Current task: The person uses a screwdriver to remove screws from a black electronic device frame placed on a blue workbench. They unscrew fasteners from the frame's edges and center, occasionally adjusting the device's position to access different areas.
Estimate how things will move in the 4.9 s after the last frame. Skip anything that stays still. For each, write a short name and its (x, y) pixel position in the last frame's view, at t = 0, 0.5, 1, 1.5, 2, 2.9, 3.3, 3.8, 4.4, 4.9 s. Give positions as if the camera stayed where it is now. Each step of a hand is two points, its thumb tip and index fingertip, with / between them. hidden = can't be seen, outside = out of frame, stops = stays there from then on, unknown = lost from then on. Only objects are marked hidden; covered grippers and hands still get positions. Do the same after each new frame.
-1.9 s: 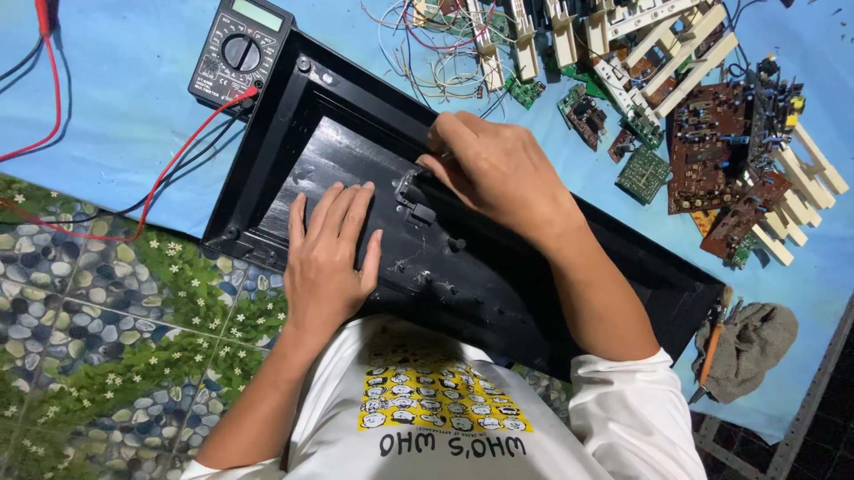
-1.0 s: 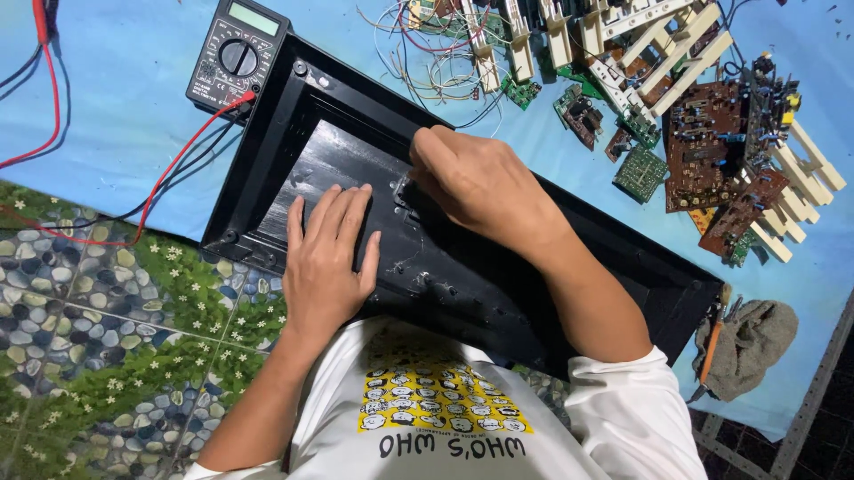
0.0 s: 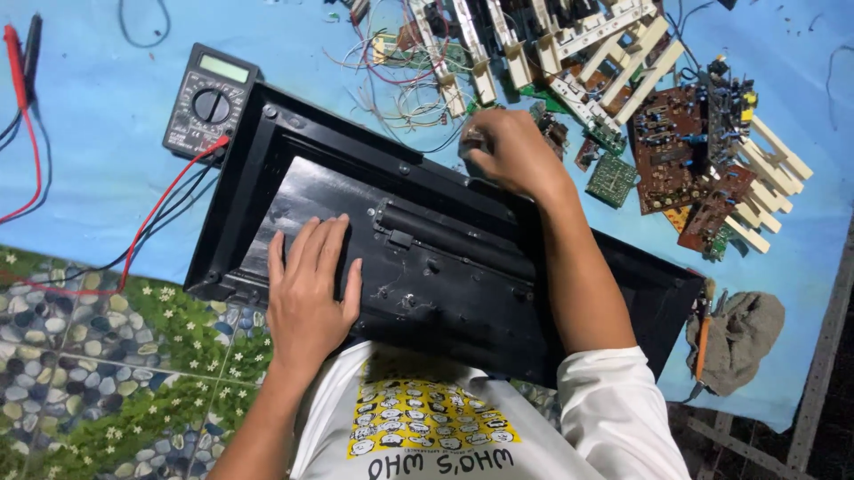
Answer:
small metal screwdriver: (471, 144) (474, 152) (481, 147) (514, 139) (518, 186) (473, 160) (470, 153) (425, 210) (422, 234) (427, 227)
left hand: (359, 257)/(349, 216) (360, 258)/(351, 217) (358, 265)/(347, 218) (363, 265)/(352, 220) (367, 272)/(352, 228) (369, 265)/(355, 225) (360, 269)/(347, 231) (353, 267)/(341, 230) stops
right hand: (472, 154)/(465, 137) (470, 164)/(463, 153) (478, 160)/(473, 148) (519, 153)/(511, 137) (501, 196)/(516, 202) (468, 176)/(465, 166) (472, 165)/(467, 159) (425, 208)/(411, 202) (397, 244)/(382, 244) (392, 238)/(387, 241)

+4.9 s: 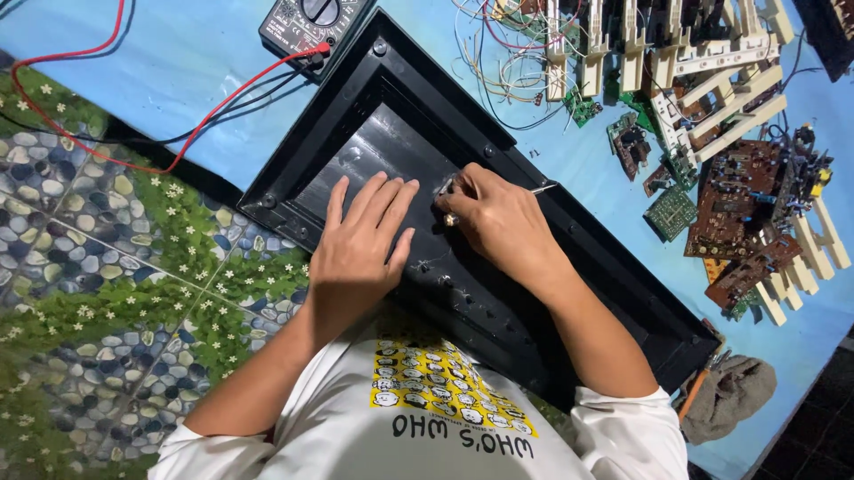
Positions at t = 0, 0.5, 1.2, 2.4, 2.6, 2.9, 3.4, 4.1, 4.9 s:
small metal screwdriver: (496, 205) (494, 203) (490, 193) (515, 182) (472, 155) (473, 142) (478, 143) (514, 150) (501, 187)
left hand: (412, 225)/(417, 178) (410, 224)/(417, 176) (412, 220)/(413, 171) (435, 200)/(458, 172) (446, 185)/(450, 164) (443, 179)/(455, 178) (438, 178)/(447, 184) stops
right hand: (458, 205)/(452, 207) (451, 201)/(452, 204) (439, 194)/(443, 202) (468, 172)/(463, 182) (462, 164)/(480, 151) (455, 165)/(478, 149) (455, 163)/(476, 149) (515, 172)/(511, 150) (488, 185)/(488, 171)

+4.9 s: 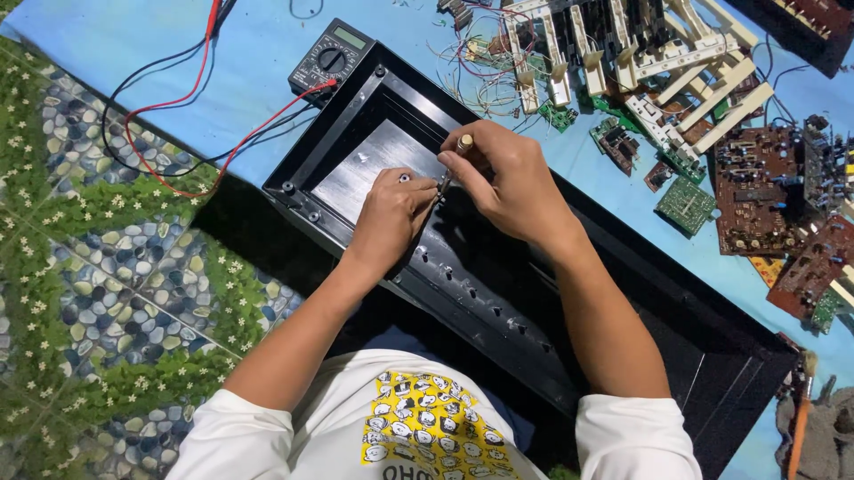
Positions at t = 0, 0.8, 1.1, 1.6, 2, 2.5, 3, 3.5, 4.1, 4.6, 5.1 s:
right hand: (446, 155)/(447, 149) (448, 149)/(449, 142) (446, 148)/(451, 142) (439, 150)/(452, 131) (443, 156)/(438, 110) (442, 154)/(438, 119) (451, 163)/(449, 137) (446, 167)/(449, 131) (439, 172)/(440, 147) (447, 168)/(447, 141) (443, 175)/(437, 138)

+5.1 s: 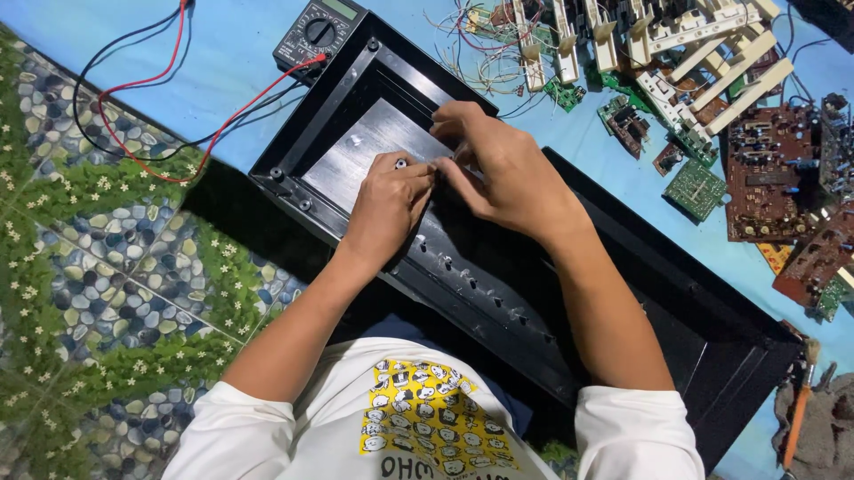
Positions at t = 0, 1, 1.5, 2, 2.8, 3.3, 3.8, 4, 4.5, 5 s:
small metal screwdriver: (452, 152) (454, 154) (452, 155) (453, 156) (452, 159) (452, 163) (607, 50) (547, 88) (551, 126) (563, 134)
left hand: (434, 182)/(443, 188) (435, 185)/(443, 187) (435, 187)/(443, 189) (437, 185)/(445, 187) (439, 188)/(446, 188) (438, 191)/(445, 191) (444, 192)/(445, 185) (441, 189)/(446, 175) (443, 174)/(449, 173) (445, 172)/(450, 168)
right hand: (442, 157)/(435, 117) (447, 156)/(433, 113) (449, 152)/(436, 120) (446, 163)/(431, 121) (450, 160)/(436, 127) (443, 160)/(435, 128) (602, 41)/(593, 35) (547, 103)/(540, 76) (542, 152)/(547, 147) (550, 158)/(559, 155)

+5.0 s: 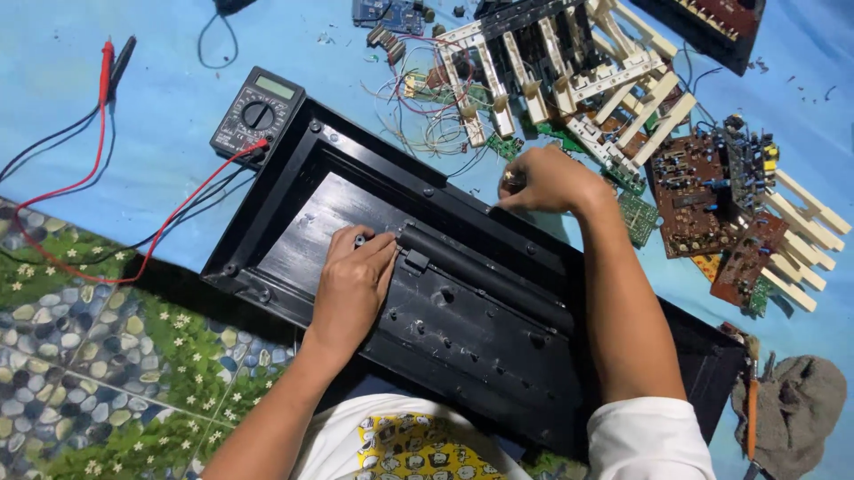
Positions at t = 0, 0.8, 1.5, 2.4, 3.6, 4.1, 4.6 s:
small metal screwdriver: (511, 181) (515, 165) (561, 297) (551, 296) (541, 297) (551, 308) (538, 288)
left hand: (401, 248)/(405, 243) (405, 253)/(410, 248) (462, 285)/(469, 255) (471, 312)/(477, 254) stops
right hand: (502, 206)/(510, 201) (505, 177)/(500, 172) (514, 298)/(515, 298) (487, 306)/(495, 301) (487, 302)/(491, 300) (509, 309)/(491, 295) (552, 294)/(541, 269)

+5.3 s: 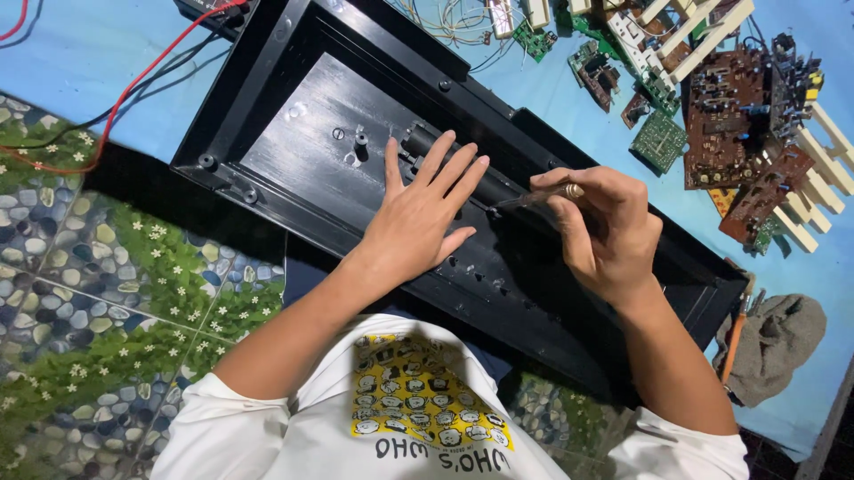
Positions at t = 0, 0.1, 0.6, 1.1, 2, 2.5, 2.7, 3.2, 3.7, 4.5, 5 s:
right hand: (556, 200)/(585, 176) (555, 200)/(583, 176) (554, 202)/(582, 179) (554, 202)/(585, 181) (539, 202)/(557, 174) (537, 204)/(556, 184) (536, 201)/(550, 190) (539, 194)/(569, 189) (529, 215)/(538, 200) (527, 215)/(532, 203) (519, 202)/(541, 197)

